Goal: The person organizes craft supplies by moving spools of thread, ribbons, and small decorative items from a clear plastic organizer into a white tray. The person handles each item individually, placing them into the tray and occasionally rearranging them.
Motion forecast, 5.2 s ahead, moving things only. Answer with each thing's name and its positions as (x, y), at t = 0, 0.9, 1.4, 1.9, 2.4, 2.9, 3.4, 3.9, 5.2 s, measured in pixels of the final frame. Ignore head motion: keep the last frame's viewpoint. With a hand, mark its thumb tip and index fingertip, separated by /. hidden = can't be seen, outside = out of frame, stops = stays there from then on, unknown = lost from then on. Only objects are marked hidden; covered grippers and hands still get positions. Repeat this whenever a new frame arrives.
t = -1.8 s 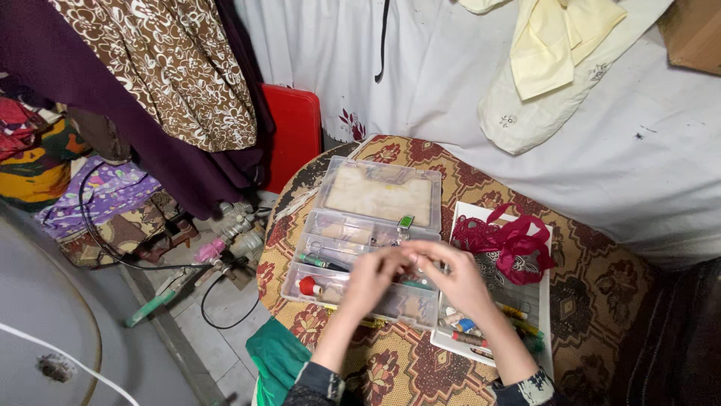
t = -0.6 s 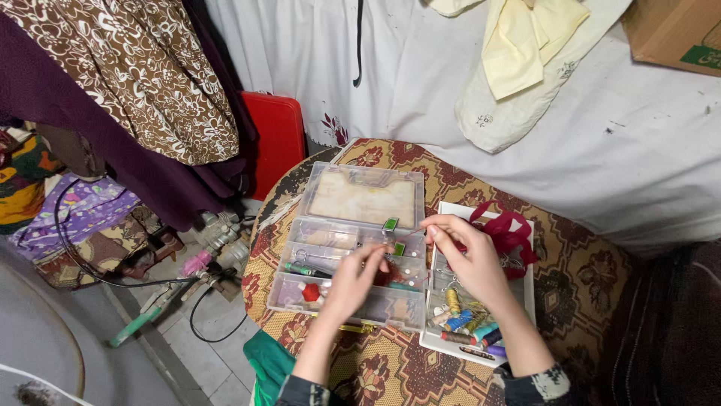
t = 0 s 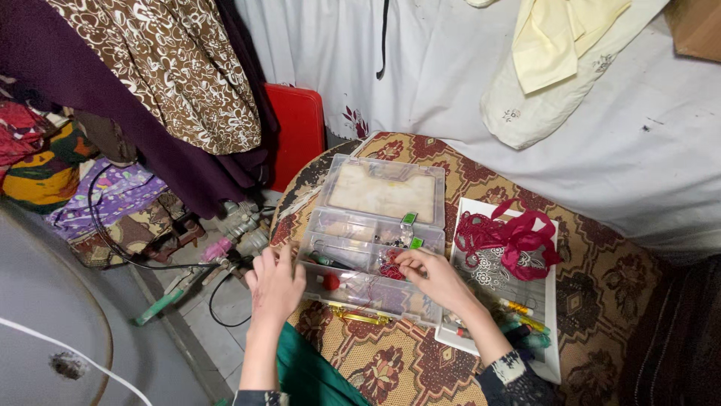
tangle of orange-red thread: (391, 262) (410, 264) (434, 275) (491, 309) (445, 270) (318, 207) (300, 205) (339, 289) (339, 289)
turquoise thread spool: (418, 281) (418, 281) (418, 281) (418, 281) (418, 281) (418, 281) (410, 280) (442, 273) (569, 287)
left hand: (300, 263)/(293, 246) (400, 268)/(398, 261) (341, 233)/(353, 232) (277, 236)/(283, 232) (447, 284)/(440, 249) (306, 201)/(321, 200) (286, 202)/(293, 200) (402, 293)/(402, 242) (261, 189)/(273, 194)
right hand: (404, 272)/(397, 263) (422, 246)/(417, 240) (429, 261)/(430, 261) (476, 294)/(483, 302) (439, 224)/(425, 227) (430, 258)/(424, 250) (419, 283)/(422, 283) (442, 276)/(440, 270) (569, 283)/(571, 282)

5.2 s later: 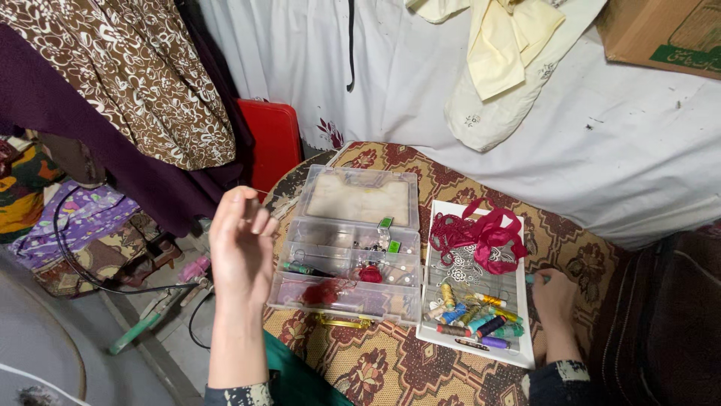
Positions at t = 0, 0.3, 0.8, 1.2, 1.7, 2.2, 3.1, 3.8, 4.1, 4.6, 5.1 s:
turquoise thread spool: (537, 279) (504, 263) (491, 281) (489, 308) (478, 306) hidden hidden hidden hidden hidden hidden
crimson and orange yarn bundle: (370, 274) (370, 274) (370, 274) (370, 274) (370, 274) (370, 274) (394, 234) (401, 291) (392, 304) stops
left hand: (238, 194)/(250, 198) (308, 197)/(315, 192) (503, 250)/(507, 252) (420, 283)/(422, 275) (339, 272)/(333, 259) (344, 278)/(338, 272) (337, 270)/(338, 266) (278, 278)/(276, 282) (297, 274)/(286, 268) (306, 272)/(300, 261) (311, 265)/(306, 258)
right hand: (538, 275)/(539, 275) (504, 263)/(504, 257) (501, 285)/(490, 279) (492, 311)/(487, 300) (456, 275)/(459, 257) (387, 267)/(366, 255) (400, 249)/(399, 237) (406, 294)/(409, 298) (402, 311)/(400, 293) (401, 301)/(405, 289) (401, 290)/(403, 276)

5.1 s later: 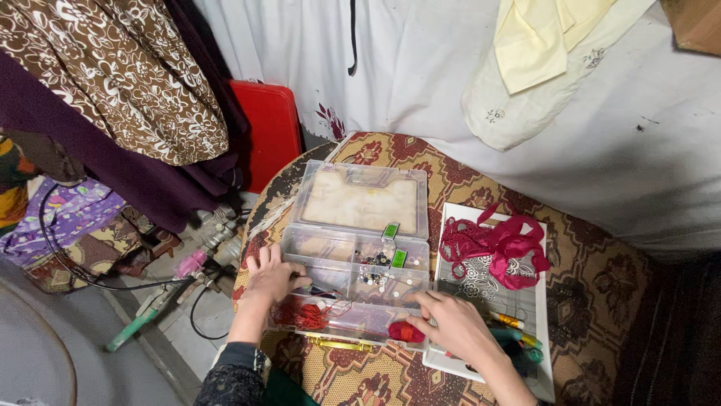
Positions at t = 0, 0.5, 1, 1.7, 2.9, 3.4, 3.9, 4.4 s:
purple thread spool with green ends: hidden (361, 276) (404, 293) (466, 318) (480, 320) stops
gray thread spool with green ends: (294, 282) (294, 282) (294, 282) (294, 282) (294, 282) (299, 275) (320, 268) (391, 314)
left hand: (310, 284)/(304, 274) (360, 251)/(375, 266) (240, 228)/(253, 227) (464, 288)/(481, 295) (314, 280)/(313, 268) (289, 277)/(287, 273) (330, 281)/(329, 267) (380, 312)/(391, 293)
right hand: (412, 320)/(413, 301) (364, 309)/(369, 269) (461, 287)/(449, 289) (480, 299)/(473, 286) (493, 317)/(491, 309) (420, 308)/(419, 297) (406, 324)/(406, 308) (387, 367)/(379, 316)

